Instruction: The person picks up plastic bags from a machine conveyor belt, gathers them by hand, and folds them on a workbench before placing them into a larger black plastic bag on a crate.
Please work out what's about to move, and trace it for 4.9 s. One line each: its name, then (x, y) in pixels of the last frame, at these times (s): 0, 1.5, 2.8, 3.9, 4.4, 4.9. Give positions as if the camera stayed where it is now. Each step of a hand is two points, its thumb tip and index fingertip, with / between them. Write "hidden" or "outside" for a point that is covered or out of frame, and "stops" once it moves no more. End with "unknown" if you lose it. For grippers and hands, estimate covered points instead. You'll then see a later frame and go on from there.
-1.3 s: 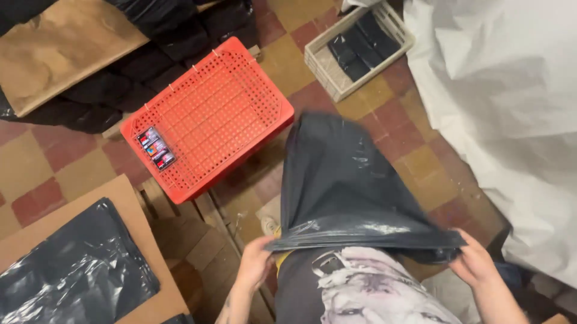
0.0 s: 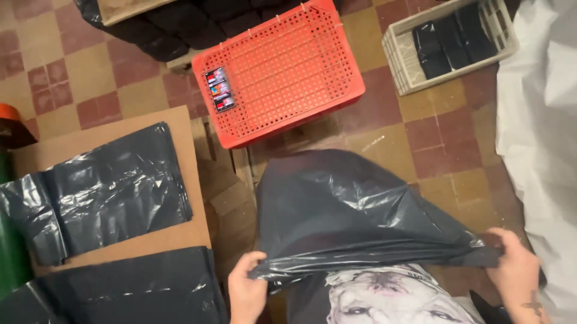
large black plastic bag: (356, 221) (298, 197) (298, 96) (292, 41) (298, 44) (282, 33)
left hand: (263, 274)/(267, 259) (268, 319)/(265, 309) (217, 146)/(219, 148) (282, 50)/(284, 50) (270, 88)/(277, 70) (251, 90)/(253, 90)
right hand: (485, 256)/(488, 232) (380, 170)/(374, 158) (425, 100)/(429, 107) (321, 49)/(316, 46) (336, 46)/(327, 39) (289, 67)/(290, 65)

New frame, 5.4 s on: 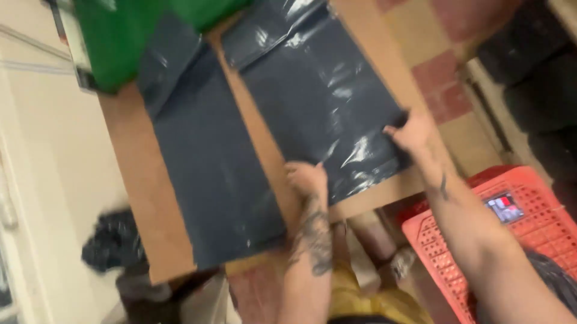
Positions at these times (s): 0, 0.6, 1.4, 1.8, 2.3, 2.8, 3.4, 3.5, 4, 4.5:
stack of black plastic bags: (316, 95) (313, 101) (327, 112) outside (320, 207) (320, 140) (323, 119) (319, 136) (327, 154) (327, 152)
left hand: (319, 163)/(285, 167) (306, 160)/(297, 159) (211, 130)/(211, 115) outside (262, 290)/(267, 280) (262, 141)/(256, 137) (273, 110)/(268, 103) (265, 127)/(261, 115) (274, 151)/(277, 156) (304, 181)/(300, 160)
right hand: (386, 128)/(410, 107) (379, 129)/(405, 114) (426, 67)/(408, 42) unknown

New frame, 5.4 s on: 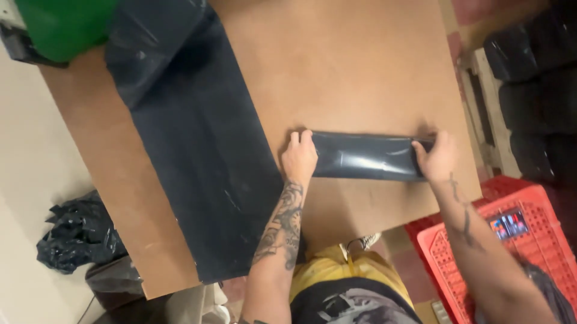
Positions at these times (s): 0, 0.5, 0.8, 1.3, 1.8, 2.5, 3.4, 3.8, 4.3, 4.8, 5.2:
stack of black plastic bags: (198, 144) (198, 144) (222, 151) (234, 157) (244, 236) (250, 183) (245, 195) (244, 190) (241, 189) (256, 200) (254, 200)
left hand: (309, 140)/(309, 133) (293, 165)/(284, 154) (214, 241)/(187, 252) (214, 272)/(197, 262) outside (168, 189)/(168, 190) (214, 200)/(198, 184) (219, 254)/(217, 236) (197, 258)/(195, 250) (176, 220)/(172, 218) (189, 226)/(181, 219)
right hand: (413, 142)/(432, 134) (364, 173)/(378, 144) (298, 226)/(306, 201) (281, 230)/(291, 210) (312, 259)/(300, 244) (219, 151)/(232, 136) (227, 197)/(214, 178) (256, 241)/(248, 219) (277, 220)/(270, 216) (265, 187)/(274, 178) (263, 207)/(259, 190)

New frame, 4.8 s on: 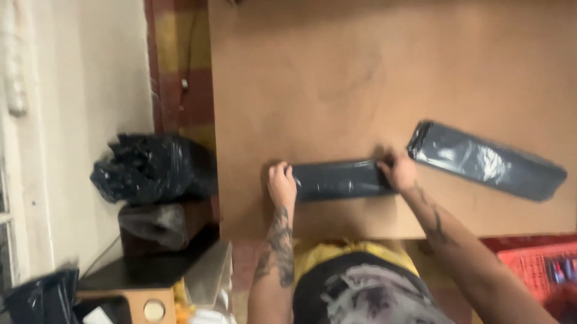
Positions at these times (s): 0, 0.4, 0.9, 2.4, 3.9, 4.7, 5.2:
stack of black plastic bags: (487, 162) (487, 162) (487, 162) (490, 194) (449, 191) (498, 198) (437, 151)
stack of black plastic bags: (341, 180) (337, 177) (337, 182) (514, 186) (463, 186) (511, 194) (443, 149)
left hand: (289, 167)/(286, 164) (302, 175)/(297, 167) (299, 180)/(292, 168) (446, 168)/(417, 169) (399, 180)/(367, 178) (441, 152)/(413, 146) (444, 181)/(411, 179)
right hand: (378, 163)/(388, 157) (376, 179)/(377, 162) (379, 190)/(385, 172) (546, 194)/(543, 196) (495, 180)/(501, 176) (538, 210)/(531, 216) (452, 185)/(435, 203)

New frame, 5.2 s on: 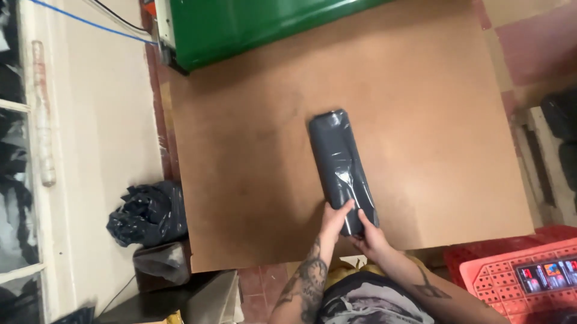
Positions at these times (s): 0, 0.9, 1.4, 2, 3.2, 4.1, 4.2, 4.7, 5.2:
stack of black plastic bags: (344, 173) (340, 162) (344, 168) (331, 165) (329, 158) stops
stack of black plastic bags: (342, 171) (339, 160) (342, 166) (329, 163) (330, 156) stops
stack of black plastic bags: hidden hidden hidden hidden (247, 36) (260, 170) (258, 194) (211, 255) (263, 196)
stack of black plastic bags: hidden hidden hidden hidden (353, 1) (375, 90) stops
left hand: (358, 199)/(340, 200) (351, 198)/(338, 189) (350, 206)/(342, 201) (343, 209)/(328, 205) (242, 76)/(261, 70) (258, 221)/(250, 209) (225, 246)/(220, 235) outside/(145, 313) (218, 178)/(198, 177)
right hand: (355, 203)/(359, 220) (415, 265)/(422, 266) (379, 222)/(376, 213) (353, 201)/(347, 190) outside/(361, 9) (284, 236)/(282, 231) (300, 255)/(298, 250) (298, 265)/(298, 250) (276, 161)/(291, 148)

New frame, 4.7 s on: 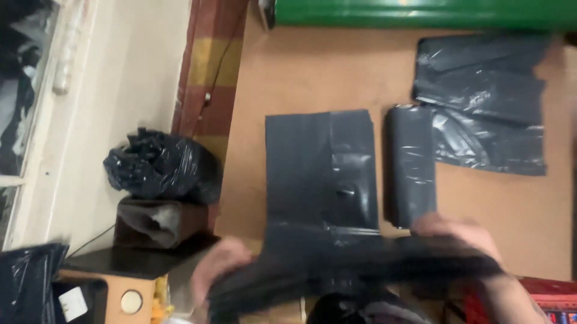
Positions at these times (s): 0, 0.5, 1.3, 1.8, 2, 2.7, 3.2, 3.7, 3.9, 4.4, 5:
stack of black plastic bags: (410, 167) (410, 167) (410, 167) (410, 167) (410, 167) (410, 167) (410, 167) (410, 167) (412, 165) (406, 214) outside
stack of black plastic bags: (410, 165) (410, 165) (410, 165) (410, 165) (410, 165) (410, 165) (410, 165) (410, 165) (414, 165) (409, 215) outside
stack of black plastic bags: (325, 216) (324, 181) (318, 156) (321, 169) (318, 170) (320, 168) (324, 175) (320, 170) (330, 169) stops
left hand: (226, 311)/(248, 260) (279, 147)/(257, 139) (264, 148)/(267, 144) (312, 154)/(317, 139) (298, 155)/(287, 138) (281, 194)/(282, 185) (279, 150)/(279, 147) (279, 149)/(280, 148) (358, 180)/(357, 175) (410, 217)/(401, 214) outside/(469, 313)
right hand: (430, 251)/(424, 236) (348, 147)/(367, 139) (367, 141)/(359, 132) (328, 163)/(321, 146) (333, 163)/(340, 141) (359, 192)/(355, 185) (359, 163)/(370, 158) (354, 180)/(359, 165) (418, 199)/(449, 192) (413, 256)/(422, 248) outside

